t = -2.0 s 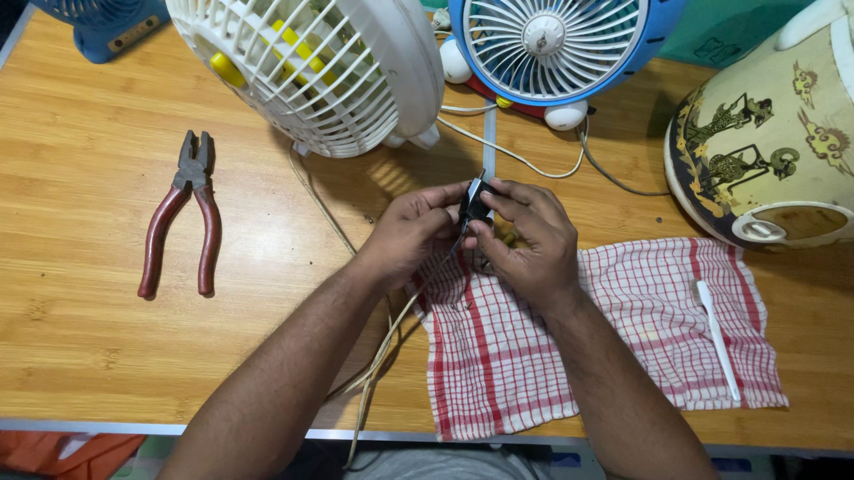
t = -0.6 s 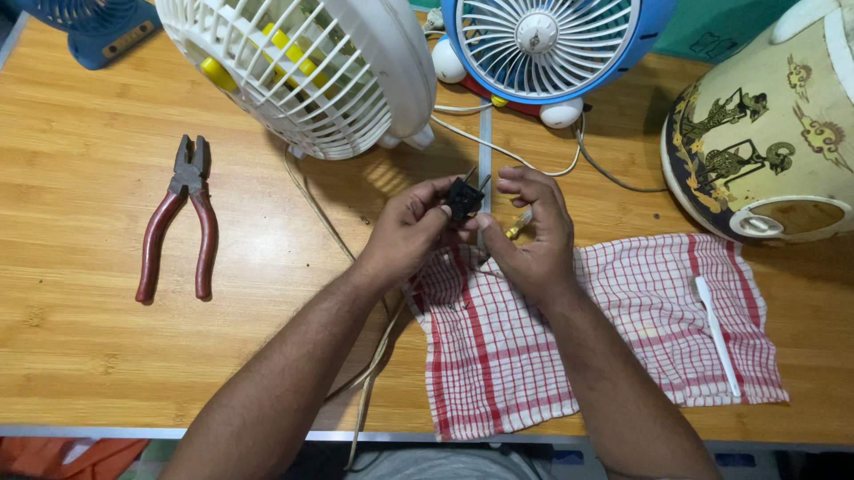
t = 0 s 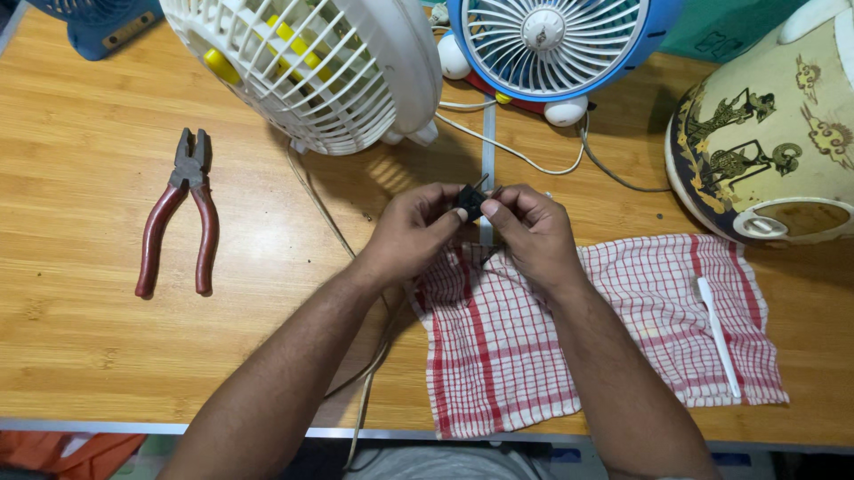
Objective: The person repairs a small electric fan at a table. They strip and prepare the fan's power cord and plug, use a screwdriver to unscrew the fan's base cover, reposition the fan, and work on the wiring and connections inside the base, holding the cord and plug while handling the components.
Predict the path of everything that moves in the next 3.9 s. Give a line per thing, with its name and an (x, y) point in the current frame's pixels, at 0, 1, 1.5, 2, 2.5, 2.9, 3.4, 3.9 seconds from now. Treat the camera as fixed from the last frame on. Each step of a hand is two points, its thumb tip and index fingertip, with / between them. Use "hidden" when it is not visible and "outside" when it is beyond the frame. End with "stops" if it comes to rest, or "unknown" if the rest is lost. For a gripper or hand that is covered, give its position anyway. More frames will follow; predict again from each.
black two-pin plug with cord: (470, 201) (455, 189) (471, 200) stops
left hand: (460, 212)/(471, 192) (447, 199)/(455, 178) (465, 214)/(472, 192) stops
right hand: (491, 205)/(487, 204) (488, 204)/(491, 200) (481, 207)/(489, 200) (479, 209)/(486, 199) (484, 207)/(486, 197) (480, 209)/(485, 200) (480, 212)/(482, 200) (497, 201)/(518, 177)

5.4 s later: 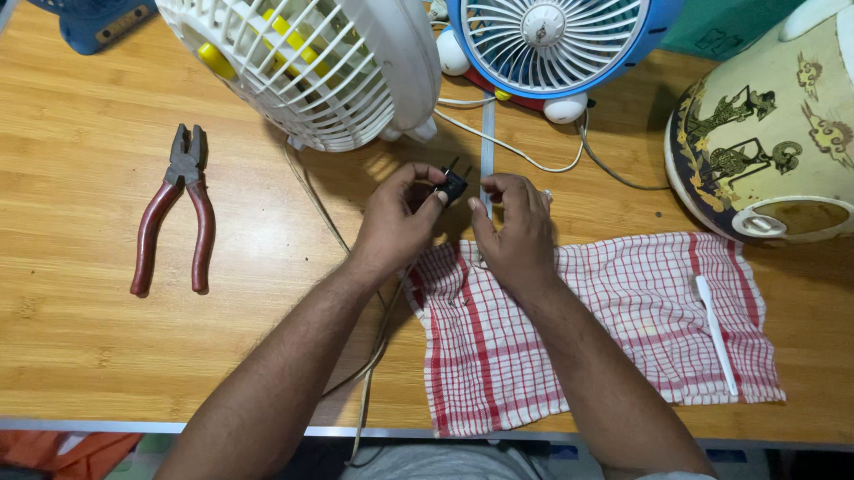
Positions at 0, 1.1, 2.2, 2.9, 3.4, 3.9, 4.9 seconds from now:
black two-pin plug with cord: (451, 185) (450, 179) (446, 187) (461, 202) (462, 202) (464, 203) (456, 194)
left hand: (443, 196)/(439, 178) (437, 187)/(439, 180) (428, 178)/(441, 191) (448, 192)/(461, 211) (447, 190)/(463, 208) (447, 193)/(461, 212) (438, 185)/(452, 202)
right hand: (471, 206)/(482, 182) (474, 205)/(486, 175) (487, 200)/(494, 195) (472, 219)/(473, 202) (475, 218)/(480, 204) (470, 232)/(475, 213) (528, 223)/(521, 198)

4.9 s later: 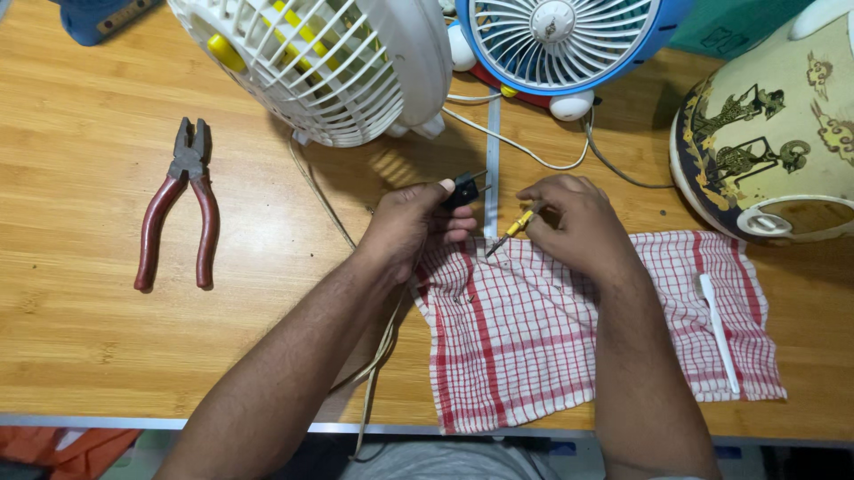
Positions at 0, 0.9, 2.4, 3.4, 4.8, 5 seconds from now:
black two-pin plug with cord: (462, 191) (468, 187) (483, 201) (458, 188) stops
clear and yellow screwdriver: (520, 221) (520, 221) (520, 221) (532, 219) (541, 207) (539, 208)
left hand: (444, 181)/(458, 198) (467, 200)/(458, 177) (472, 213)/(475, 199) (451, 197)/(454, 191) stops
right hand: (533, 220)/(527, 195) (488, 204)/(473, 200) (489, 206)/(486, 212) (541, 218)/(529, 197) (528, 224)/(538, 203) (524, 224)/(537, 203)

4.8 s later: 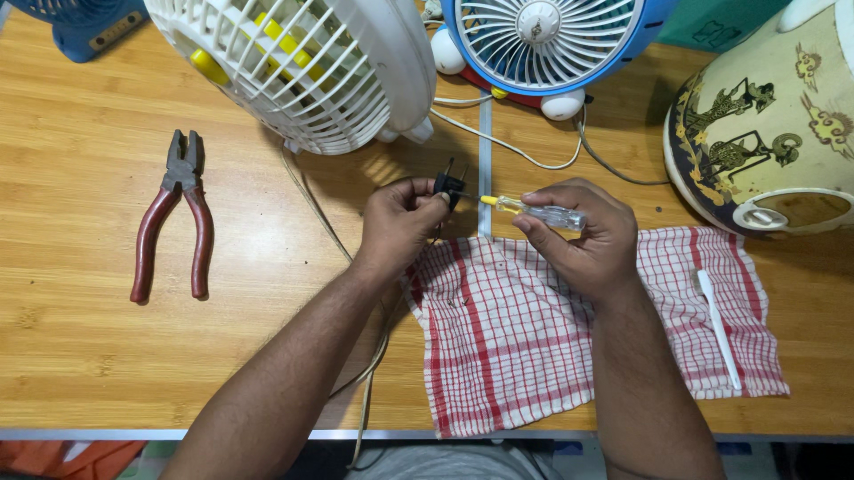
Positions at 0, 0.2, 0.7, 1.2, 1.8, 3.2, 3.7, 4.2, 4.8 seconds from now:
black two-pin plug with cord: (448, 189) (448, 189) (455, 200) (458, 203) (459, 203) (437, 185) (436, 190) (440, 194) (460, 201)
clear and yellow screwdriver: (520, 208) (518, 209) (510, 218) (511, 217) (512, 218) (513, 201) (522, 206) (512, 224) (526, 227)
left hand: (445, 202)/(445, 194) (445, 202)/(446, 194) (451, 209)/(451, 202) (452, 214)/(453, 208) (454, 214)/(455, 209) (443, 197)/(434, 183) (449, 203)/(431, 190) (450, 210)/(429, 194) (463, 223)/(448, 199)
right hand: (520, 224)/(529, 203) (515, 224)/(527, 203) (501, 233)/(533, 185) (514, 230)/(536, 181) (509, 226)/(536, 175) (523, 220)/(535, 199) (537, 235)/(561, 204) (523, 244)/(536, 234) (536, 248)/(550, 228)

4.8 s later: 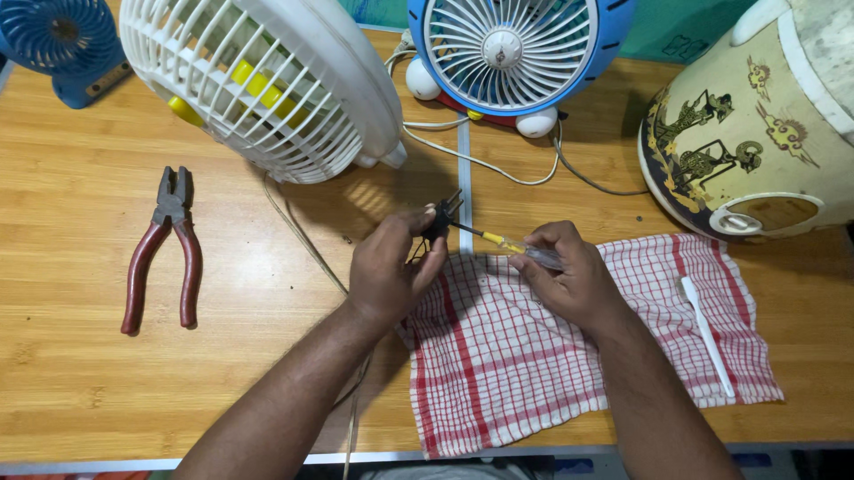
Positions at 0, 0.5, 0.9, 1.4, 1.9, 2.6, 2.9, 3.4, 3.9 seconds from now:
clear and yellow screwdriver: (504, 243) (507, 242) (500, 247) (488, 257) (490, 262) (482, 260) stops
left hand: (443, 242)/(426, 219) (444, 242)/(430, 216) (440, 239)/(427, 211) (430, 238)/(439, 193) (430, 237)/(439, 197) (439, 256)/(442, 204) stops
right hand: (518, 263)/(531, 243) (520, 259)/(524, 251) (507, 266)/(520, 242) (501, 274)/(496, 261) (491, 277)/(502, 262) (494, 270)/(486, 271) (481, 278)/(481, 251) (490, 263)/(467, 280) (482, 272)/(471, 250)

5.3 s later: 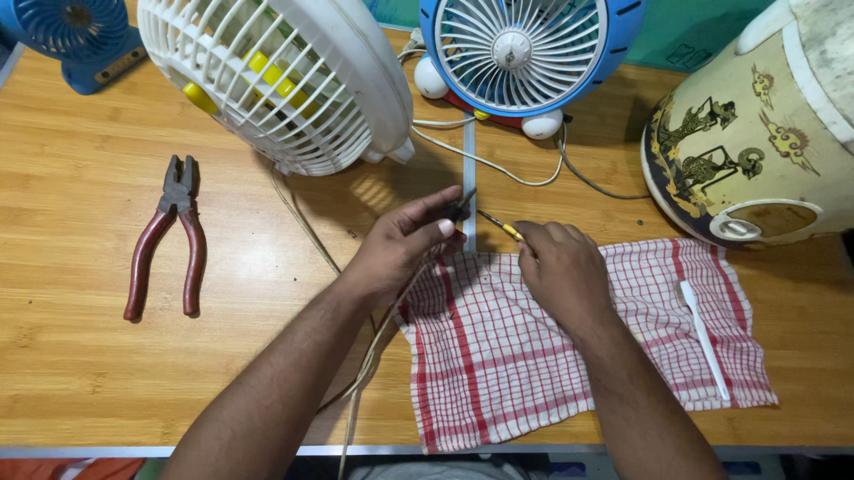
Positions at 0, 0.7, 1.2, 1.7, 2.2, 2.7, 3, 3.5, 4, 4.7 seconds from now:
black two-pin plug with cord: (455, 213) (281, 149) (70, 157) (115, 171) (106, 183) stops
white fan with yellow knob: (282, 76) (282, 76) (282, 76) (276, 63) (275, 63) (302, 46) (319, 110) (337, 158) (341, 179) (339, 176)
left hand: (447, 226)/(455, 190) (252, 145)/(293, 133) (55, 122)/(61, 129) (112, 148)/(89, 141) (194, 72)/(181, 52) (213, 56)/(188, 8) (252, 132)/(203, 107) (291, 179)/(225, 157) (288, 170)/(240, 166) (296, 209)/(222, 155)
right hand: (521, 248)/(519, 228) (482, 256)/(488, 222) (396, 185)/(457, 92) (386, 123)/(407, 75) (379, 108)/(396, 67) (462, 89)/(444, 52) (486, 123)/(452, 110) (499, 161)/(458, 150) (464, 148)/(433, 164) (452, 148)/(436, 167)

